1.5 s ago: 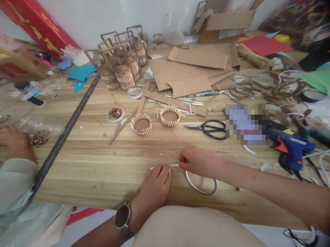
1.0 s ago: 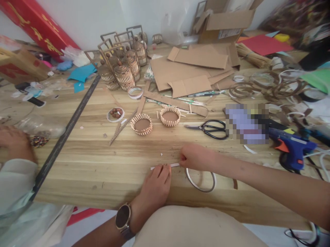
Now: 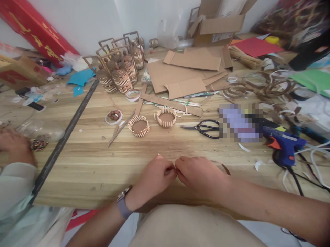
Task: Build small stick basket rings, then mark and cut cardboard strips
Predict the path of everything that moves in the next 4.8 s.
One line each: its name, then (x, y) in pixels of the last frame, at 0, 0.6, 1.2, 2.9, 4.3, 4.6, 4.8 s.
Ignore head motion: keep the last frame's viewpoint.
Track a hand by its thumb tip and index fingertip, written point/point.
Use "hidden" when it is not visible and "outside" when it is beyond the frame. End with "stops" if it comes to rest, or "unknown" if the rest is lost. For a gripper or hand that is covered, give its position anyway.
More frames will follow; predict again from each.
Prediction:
thin roll of white double-sided tape: (203, 179) (213, 180) (189, 179) (186, 177) hidden (186, 180) (187, 180)
narrow brown cardboard strip: (180, 169) (181, 161) (170, 168) (167, 170) (165, 168) stops
left hand: (171, 171)/(169, 179) (161, 170)/(167, 170) (158, 170)/(163, 175) (161, 169)/(167, 169) (158, 173)/(163, 171) (160, 169)/(167, 170) (160, 168)/(167, 171)
right hand: (185, 170)/(183, 174) (190, 160)/(193, 166) (174, 167)/(178, 174) (170, 167)/(168, 169) unknown

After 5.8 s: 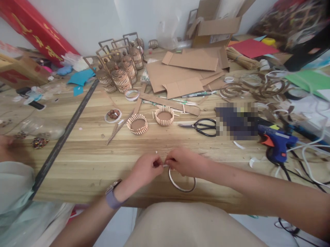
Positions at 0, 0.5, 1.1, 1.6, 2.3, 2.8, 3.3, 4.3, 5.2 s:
thin roll of white double-sided tape: (182, 178) (189, 182) (192, 182) (191, 184) (191, 179) (191, 180) (191, 181) (191, 182) (185, 180)
narrow brown cardboard strip: (164, 165) (166, 167) (166, 171) (166, 172) (164, 171) (165, 171) (165, 171) (166, 170) (168, 171)
left hand: (161, 167)/(159, 171) (161, 170)/(159, 173) (159, 172)/(160, 176) (159, 172)/(160, 176) (160, 171)/(160, 173) (158, 176)/(163, 173) (159, 172)/(160, 173) (162, 170)/(162, 176) (164, 173)/(163, 180)
right hand: (170, 162)/(170, 171) (174, 166)/(165, 165) (175, 169)/(175, 171) (175, 169)/(174, 171) (170, 174)/(176, 176) (173, 171)/(179, 179) (175, 171)/(178, 178) (173, 169)/(175, 172) (176, 168)/(175, 172)

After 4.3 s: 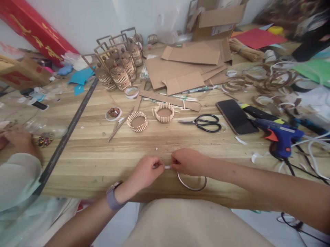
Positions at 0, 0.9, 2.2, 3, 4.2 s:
thin roll of white double-sided tape: (192, 178) (185, 176) (204, 137) (209, 143) (186, 150)
narrow brown cardboard strip: (167, 167) (168, 167) (172, 154) (172, 158) (167, 159)
left hand: (162, 167)/(162, 172) (164, 169)/(163, 176) (165, 157)/(163, 166) (164, 161)/(166, 166) (169, 159)/(171, 159)
right hand: (174, 166)/(176, 168) (177, 164)/(175, 168) (201, 146)/(189, 141) (194, 154)/(199, 160) (182, 158)/(180, 160)

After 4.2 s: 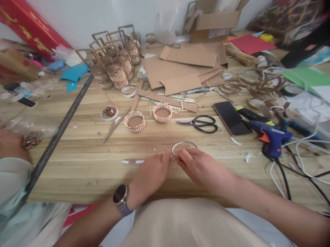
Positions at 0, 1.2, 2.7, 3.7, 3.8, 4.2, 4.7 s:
thin roll of white double-sided tape: (185, 150) (202, 167) hidden (191, 163) (190, 162) (191, 154) (196, 156)
left hand: (167, 160)/(169, 160) (166, 170)/(170, 162) (174, 164)/(172, 162) (174, 157)/(176, 164) (173, 156)/(175, 163) (175, 151)/(176, 158) (178, 153)/(180, 159)
right hand: (180, 159)/(178, 161) (184, 158)/(188, 163) unknown

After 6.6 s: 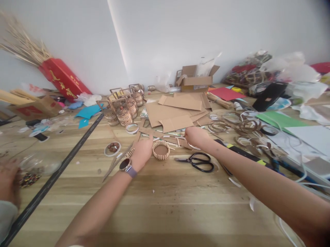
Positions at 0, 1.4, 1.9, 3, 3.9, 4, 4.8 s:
thin roll of white double-sided tape: (194, 143) (187, 165) (186, 167) (194, 163) (198, 209) (198, 211) (209, 232)
narrow brown cardboard strip: (146, 135) hidden hidden (175, 146) (167, 209) (167, 212) (170, 229)
small round stick basket: (161, 150) (165, 157) (166, 158) hidden (166, 162) stops
left hand: (147, 143)/(150, 138) (167, 164)/(166, 166) (173, 163)/(173, 165) (175, 156)/(179, 148) (174, 209)/(172, 223) (174, 213)/(172, 227) (175, 229)/(176, 242)
right hand: (185, 137)/(187, 137) (182, 157)/(181, 162) (181, 163)/(180, 166) (193, 164)/(184, 148) (195, 203)/(198, 211) (194, 204)/(196, 213) (202, 225)/(207, 242)

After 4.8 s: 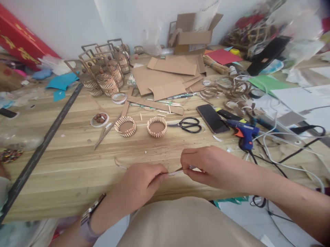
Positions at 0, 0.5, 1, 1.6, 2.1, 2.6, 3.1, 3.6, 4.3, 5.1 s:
thin roll of white double-sided tape: (195, 168) (196, 170) (195, 164) (193, 156) (188, 146) (185, 145) stops
narrow brown cardboard strip: (161, 174) (163, 172) (163, 174) (143, 146) (144, 155) (145, 159) (147, 158) (153, 156) (167, 159) (182, 156)
black-handled scissors: (185, 124) (185, 124) (185, 124) (185, 124) (185, 124) (185, 124) (192, 125) (203, 156) (206, 161) (205, 134)
left hand: (165, 173)/(166, 182) (168, 172)/(171, 182) (172, 171)/(177, 178) (151, 146)/(151, 152) (156, 145)/(154, 152) (163, 148)/(161, 156) (170, 140)/(168, 147) (178, 138)/(174, 145) (193, 142)/(189, 150) (185, 155)/(182, 163)
right hand: (188, 168)/(191, 178) (187, 168)/(191, 177) (184, 168)/(186, 175) (186, 164)/(180, 168) (178, 159)/(172, 151) (184, 148)/(178, 143) (200, 129)/(190, 120) (195, 168)/(189, 151) (192, 165)/(189, 161) (191, 147)/(195, 157)

